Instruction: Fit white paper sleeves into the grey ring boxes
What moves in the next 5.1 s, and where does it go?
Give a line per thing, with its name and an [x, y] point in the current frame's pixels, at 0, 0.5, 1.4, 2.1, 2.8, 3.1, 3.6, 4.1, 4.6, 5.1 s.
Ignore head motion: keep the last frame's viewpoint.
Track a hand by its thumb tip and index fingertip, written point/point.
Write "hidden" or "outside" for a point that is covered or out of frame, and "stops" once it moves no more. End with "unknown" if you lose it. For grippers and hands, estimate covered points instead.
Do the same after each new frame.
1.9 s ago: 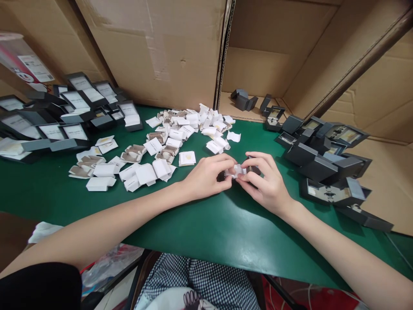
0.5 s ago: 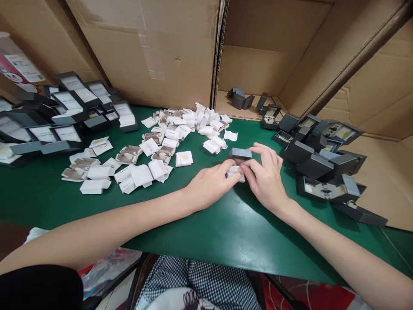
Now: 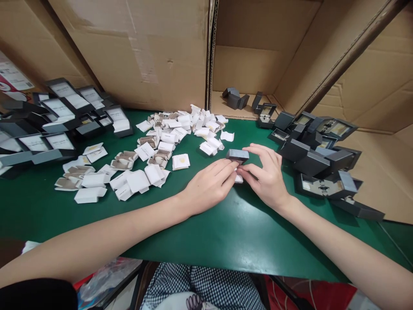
grey ring box: [237, 165] [235, 164] [231, 163] [225, 162] [234, 185] [234, 185] [234, 185] [234, 185] [234, 185] [216, 158]
white paper sleeve: [238, 177] [235, 175] [233, 175] [218, 165] [231, 183] [231, 183] [231, 183] [231, 183] [231, 183] [222, 170]
white paper sleeve: [181, 161] [181, 161] [181, 161] [181, 161] [185, 160] [187, 159] [192, 134] [207, 147] [239, 127] [239, 128]
left hand: [232, 180]/[237, 173] [230, 191]/[240, 175] [223, 182]/[236, 175] [219, 173]/[225, 171] [185, 165]/[189, 153] [177, 163]/[189, 154] [201, 138]/[205, 123] [208, 150]/[209, 120] [225, 185]/[236, 135] [220, 171]/[215, 151]
right hand: [241, 168]/[241, 172] [242, 173]/[237, 171] [246, 144]/[241, 146] [217, 144]/[212, 144] [218, 146]/[213, 147] [230, 135]/[226, 135] [229, 136]/[225, 138] [216, 141]/[214, 141] [239, 126]/[238, 132] [242, 127]/[240, 129]

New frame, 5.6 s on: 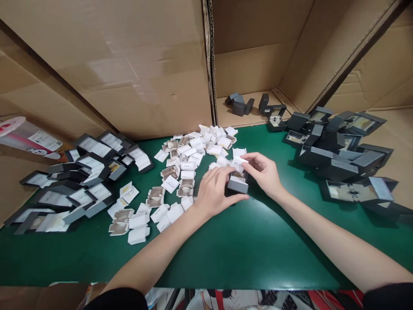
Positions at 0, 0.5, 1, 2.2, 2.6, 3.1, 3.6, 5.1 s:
grey ring box: [237, 181] [238, 183] [239, 187] [239, 185] [239, 184] [241, 187] [243, 191] hidden
white paper sleeve: [237, 179] [238, 182] [237, 185] [240, 188] [240, 186] [242, 188] [241, 189] hidden
white paper sleeve: [239, 164] [237, 167] [235, 173] [235, 177] [235, 177] [237, 177] [238, 182] hidden
left hand: [249, 197]/[235, 170] [238, 185]/[232, 171] [250, 200]/[235, 158] [251, 203]/[237, 158] [251, 202]/[234, 157] [254, 206]/[241, 160] [257, 213]/[244, 164] [147, 173]/[127, 146]
right hand: [242, 163]/[241, 160] [241, 165]/[240, 162] [239, 171]/[235, 167] [236, 173]/[236, 166] [239, 173]/[237, 168] [233, 178]/[232, 169] [235, 177]/[233, 175] [247, 164]/[243, 161]

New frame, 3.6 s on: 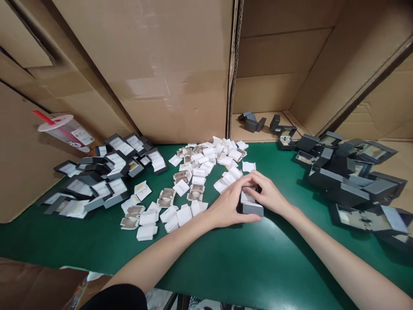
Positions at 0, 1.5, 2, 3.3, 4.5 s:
grey ring box: [286, 138] [286, 138] [286, 138] [286, 138] [274, 165]
white paper sleeve: [249, 166] [248, 171] [248, 171] [255, 170] [253, 174]
left hand: [264, 225]/[255, 175] [162, 173]/[151, 148] [171, 162]/[164, 138] [213, 171]/[211, 159] [235, 180]/[242, 163]
right hand: [244, 188]/[243, 186] [257, 177]/[252, 174] [257, 176]/[252, 173] [261, 169]/[257, 169] [265, 183]/[258, 183]

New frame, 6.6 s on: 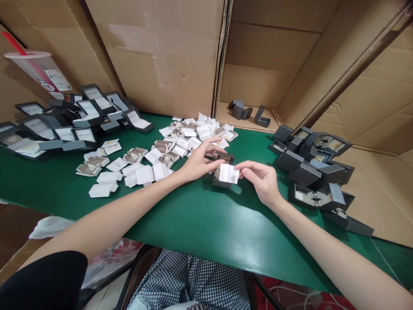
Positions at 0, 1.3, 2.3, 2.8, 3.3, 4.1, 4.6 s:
left hand: [223, 162]/[224, 141] [226, 164]/[232, 156] [225, 164]/[232, 156] [225, 170]/[234, 152] [220, 168]/[231, 161] [224, 168]/[228, 167] [208, 156]/[215, 144]
right hand: [242, 170]/[238, 170] [238, 174]/[240, 175] [242, 174]/[230, 182] [238, 176]/[227, 180] [236, 179]/[220, 182] [237, 178]/[222, 176] [236, 180]/[222, 183]

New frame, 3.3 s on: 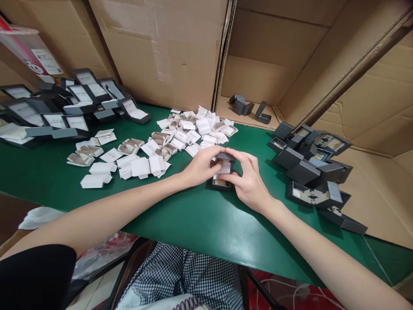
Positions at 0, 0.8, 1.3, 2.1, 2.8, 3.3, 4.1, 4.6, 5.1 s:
grey ring box: [223, 171] [221, 169] [222, 168] [226, 164] [225, 168] [229, 168] [234, 167] [229, 163] [229, 163]
white paper sleeve: hidden hidden hidden [209, 149] [230, 152] [238, 154] [238, 166] [233, 161] [234, 165]
left hand: [219, 163]/[230, 156] [222, 163]/[226, 162] [207, 150]/[215, 138] [204, 152]/[215, 144] [223, 161]/[236, 155] [230, 170]/[238, 170] [232, 173]/[243, 170] [231, 172]/[238, 150] [233, 175]/[239, 156]
right hand: [234, 174]/[217, 177] [235, 173]/[220, 171] [234, 176]/[220, 178] [236, 174]/[224, 174] [238, 170]/[237, 158] [233, 175]/[245, 151] [231, 174]/[239, 157] [236, 173]/[242, 156] [245, 169]/[238, 165]

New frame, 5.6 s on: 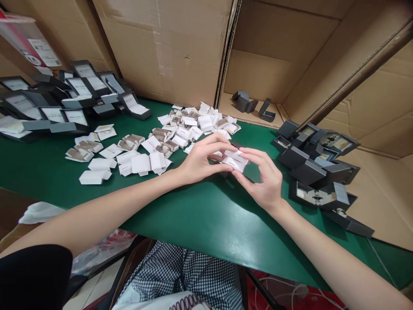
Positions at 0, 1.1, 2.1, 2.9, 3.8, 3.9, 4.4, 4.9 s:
white paper sleeve: [235, 161] [228, 171] [230, 167] [228, 168] [233, 172] [234, 172] [240, 172] [234, 171]
left hand: [236, 171]/[240, 153] [221, 157]/[227, 150] [221, 158]/[228, 149] [221, 158]/[228, 150] [225, 163]/[232, 154] [226, 163]/[233, 155] [228, 164]/[233, 155] [224, 160]/[231, 151]
right hand: [236, 171]/[239, 157] [232, 180]/[231, 166] [231, 173]/[228, 164] [234, 173]/[226, 163] [237, 167]/[237, 168] [237, 167]/[237, 168] [233, 168]/[238, 168] [237, 166]/[237, 165]

